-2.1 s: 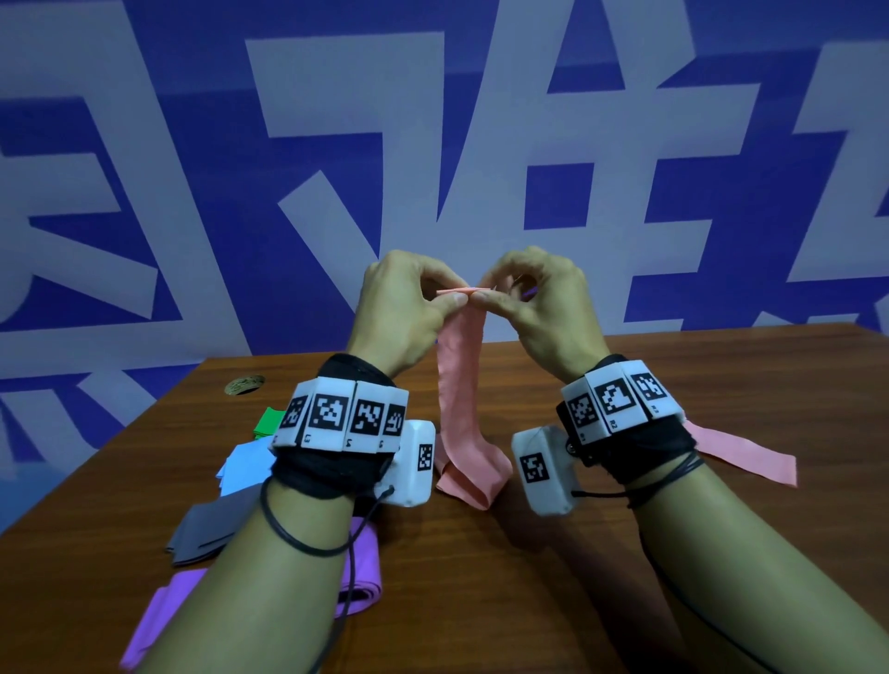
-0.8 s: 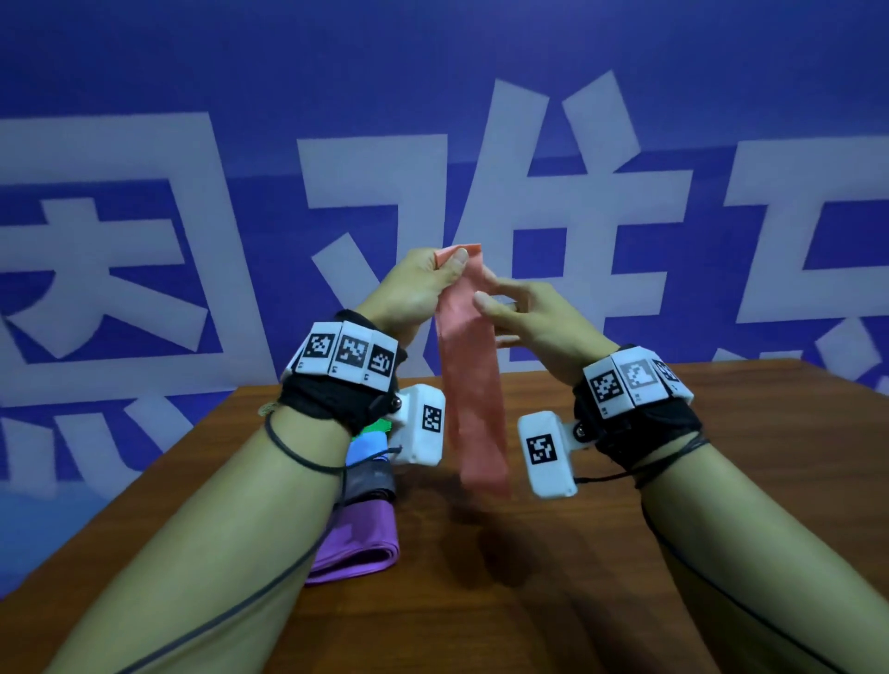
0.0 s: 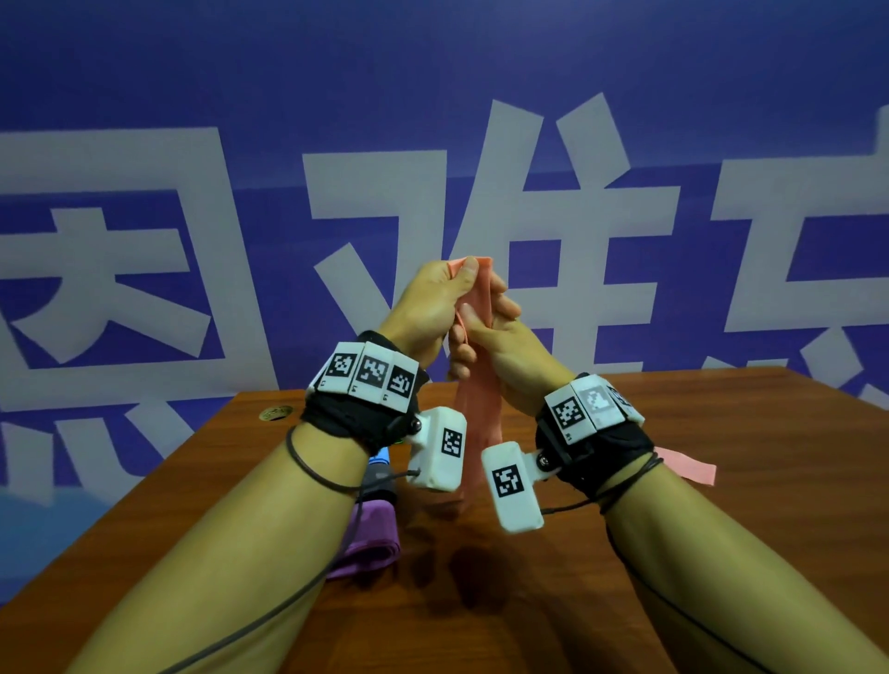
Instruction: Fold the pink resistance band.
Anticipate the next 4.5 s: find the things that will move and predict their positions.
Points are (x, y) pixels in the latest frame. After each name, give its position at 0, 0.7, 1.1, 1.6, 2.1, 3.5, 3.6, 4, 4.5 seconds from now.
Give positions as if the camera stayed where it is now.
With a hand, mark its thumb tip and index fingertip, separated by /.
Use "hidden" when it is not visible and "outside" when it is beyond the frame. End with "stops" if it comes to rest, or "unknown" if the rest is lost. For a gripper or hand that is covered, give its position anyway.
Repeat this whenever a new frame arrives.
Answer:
pink resistance band: (479, 389) (456, 370) (421, 370) (406, 366) (400, 361) (536, 408) (538, 410) (528, 413) (464, 420)
pink resistance band: (678, 464) (678, 464) (678, 464) (678, 464) (678, 464) (678, 464) (678, 464) (685, 453) (504, 381)
left hand: (472, 256)/(499, 293) (404, 249)/(433, 267) (340, 258)/(367, 270) (326, 255)/(354, 268) (326, 249)/(355, 262) (540, 335)/(557, 361) (543, 338)/(560, 365) (538, 337)/(553, 366) (466, 327)/(484, 348)
right hand: (459, 302)/(456, 340) (440, 361)/(445, 401) (437, 400)/(439, 436) (433, 426)/(432, 432) (442, 419)/(433, 443) (552, 420)/(564, 409) (559, 427)/(568, 412) (566, 428)/(569, 421) (503, 362)/(481, 343)

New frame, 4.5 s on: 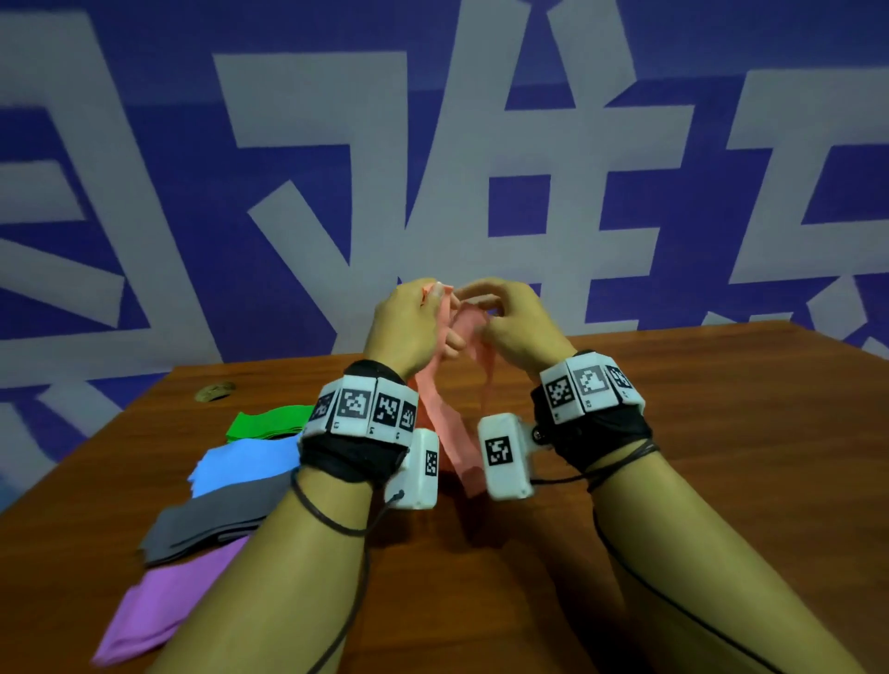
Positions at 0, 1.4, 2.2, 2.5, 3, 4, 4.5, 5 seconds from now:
pink resistance band: (433, 400) (410, 387) (432, 398) (434, 401) (440, 402) (436, 376) (431, 375) (449, 372)
pink resistance band: (482, 354) (440, 338) (435, 349) (439, 347) (445, 350) hidden hidden hidden
left hand: (434, 282)/(457, 309) (404, 261)/(438, 287) (419, 279)/(420, 282) (441, 284)/(432, 287) (442, 288)/(447, 291) (427, 280)/(430, 278) (427, 278)/(430, 276) (446, 256)/(448, 257)
right hand: (481, 326)/(454, 302) (460, 276)/(463, 270) (440, 291)/(444, 289) (440, 287)/(445, 290) (445, 284)/(453, 294) (450, 270)/(457, 275) (449, 277)/(444, 272) (471, 253)/(470, 266)

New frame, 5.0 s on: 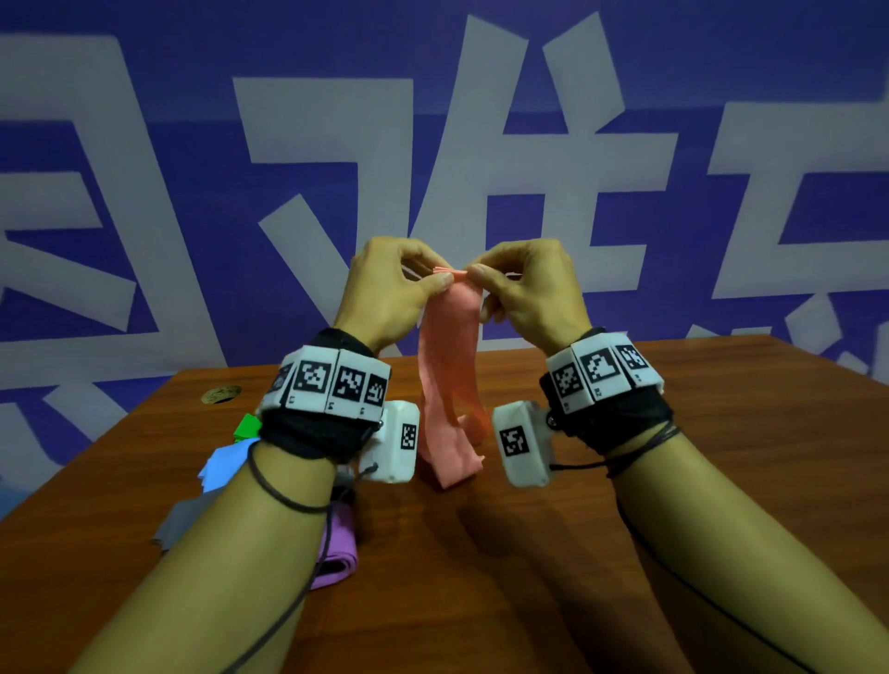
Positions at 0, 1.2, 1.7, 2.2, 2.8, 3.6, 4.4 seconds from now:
pink resistance band: (450, 375) (439, 358) (436, 358) (428, 354) (428, 342) (448, 362) (379, 334)
left hand: (449, 269)/(451, 269) (462, 203)/(449, 225) (433, 187)/(443, 205) (436, 188)/(451, 200) (443, 196)/(469, 216) (426, 192)/(465, 214) (308, 176)/(345, 184)
right hand: (472, 266)/(470, 278) (440, 186)/(443, 200) (417, 265)/(406, 279) (416, 251)/(394, 259) (412, 261)/(393, 253) (414, 262)/(410, 308) (368, 343)/(379, 391)

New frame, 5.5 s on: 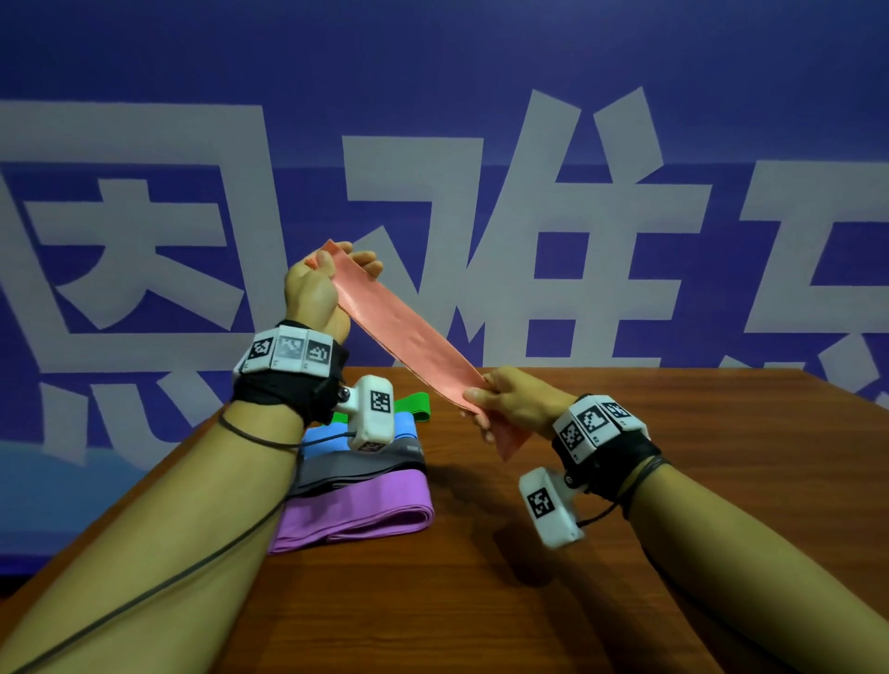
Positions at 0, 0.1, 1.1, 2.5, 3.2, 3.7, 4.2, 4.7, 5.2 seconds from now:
pink resistance band: (410, 342) (406, 344) (430, 376) (457, 359) (446, 334) (439, 332) (435, 384) (398, 492) (368, 574)
left hand: (323, 254)/(348, 251) (318, 259)/(341, 257) (365, 289)/(389, 291) (459, 334)/(478, 347) (444, 306)/(462, 317) (432, 315)/(442, 309) (400, 374)/(423, 367) (383, 483)/(366, 494) (335, 571)/(355, 571)
right hand: (462, 394)/(466, 418) (466, 397)/(467, 419) (488, 334)/(470, 323) (466, 327)/(460, 330) (454, 347)/(443, 353) (469, 348)/(470, 355) (458, 381)/(472, 363) (423, 480)/(424, 476) (428, 564)/(421, 552)

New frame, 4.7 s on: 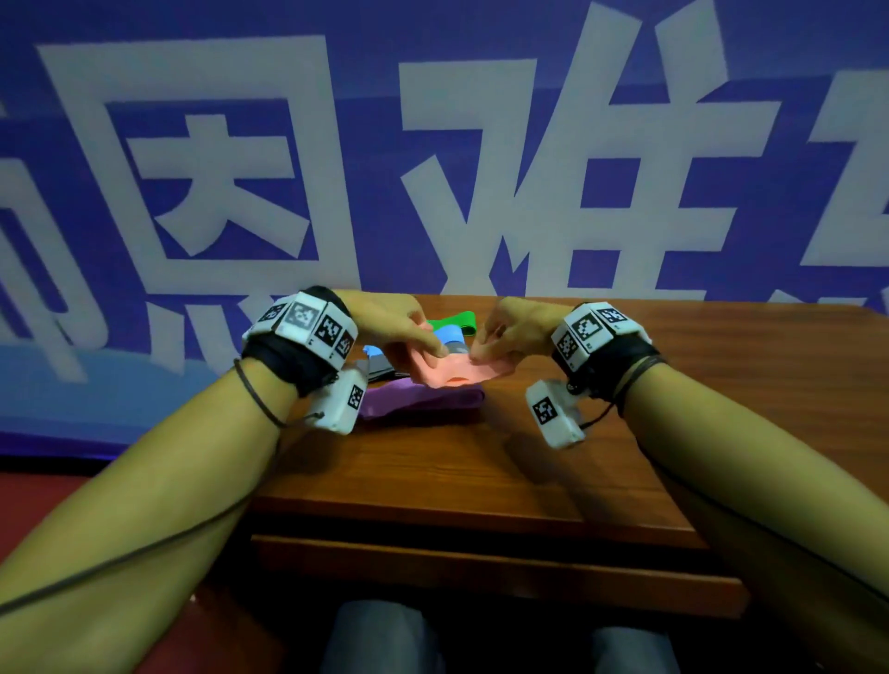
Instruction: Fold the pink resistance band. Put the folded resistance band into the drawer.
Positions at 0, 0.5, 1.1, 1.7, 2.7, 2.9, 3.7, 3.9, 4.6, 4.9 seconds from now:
pink resistance band: (453, 370) (428, 433) (427, 433) (433, 438) (433, 438) (433, 438) (433, 438) (433, 438) (433, 438) hidden
green resistance band: (447, 324) (447, 324) (447, 324) (447, 324) (436, 321) (439, 319) (453, 303) (483, 301) (666, 377) (789, 448)
left hand: (443, 355)/(428, 364) (404, 425)/(419, 428) (420, 426)/(418, 427) (414, 308)/(417, 311) (426, 323)/(423, 306) (425, 320)/(424, 305) (437, 304)/(425, 302) (462, 304)/(449, 304) (641, 378)/(627, 366) (761, 439)/(741, 431)
right hand: (474, 361)/(475, 360) (476, 427)/(470, 420) (487, 423)/(476, 418) (476, 300)/(483, 303) (464, 316)/(469, 310) (460, 314)/(463, 303) (475, 304)/(480, 304) (506, 303)/(512, 306) (708, 384)/(718, 392) (842, 456)/(865, 467)

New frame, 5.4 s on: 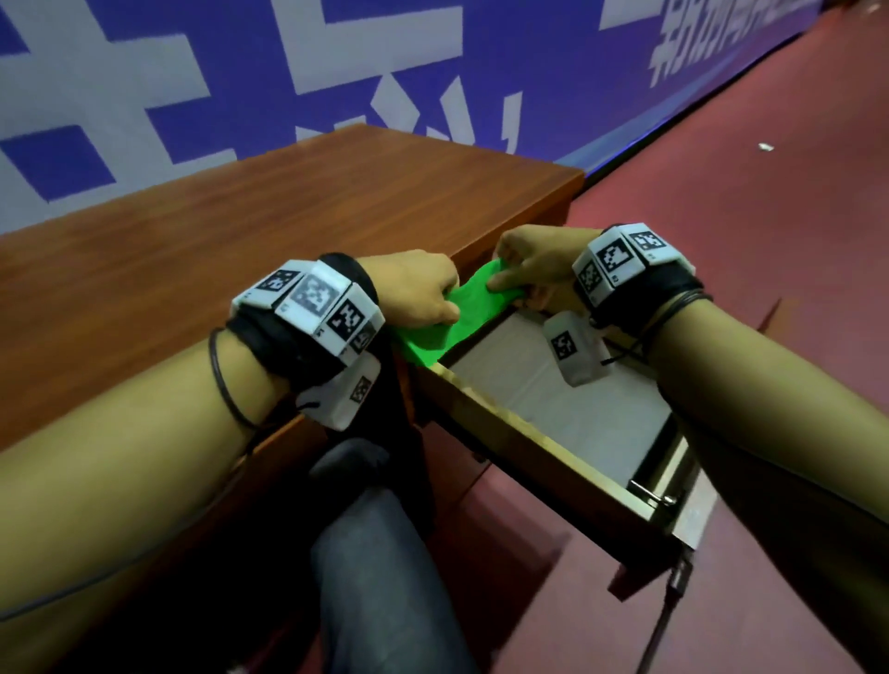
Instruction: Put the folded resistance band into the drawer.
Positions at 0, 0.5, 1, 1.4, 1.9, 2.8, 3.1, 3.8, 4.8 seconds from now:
green resistance band: (465, 311) (521, 314) (539, 319) (521, 337) (515, 350) (509, 352) (509, 352) (509, 352) hidden
left hand: (454, 312)/(433, 310) (520, 305)/(525, 298) (533, 313)/(537, 316) (514, 331)/(517, 335) (499, 341)/(516, 336) (534, 305)/(534, 313) (529, 267)/(520, 278) (137, 246)/(124, 257) outside
right hand: (488, 284)/(499, 282) (534, 278)/(539, 272) (556, 282)/(571, 265) (552, 303)/(547, 300) (551, 339)/(545, 323) (548, 306)/(538, 309) (535, 283)/(535, 295) (175, 260)/(184, 275) outside

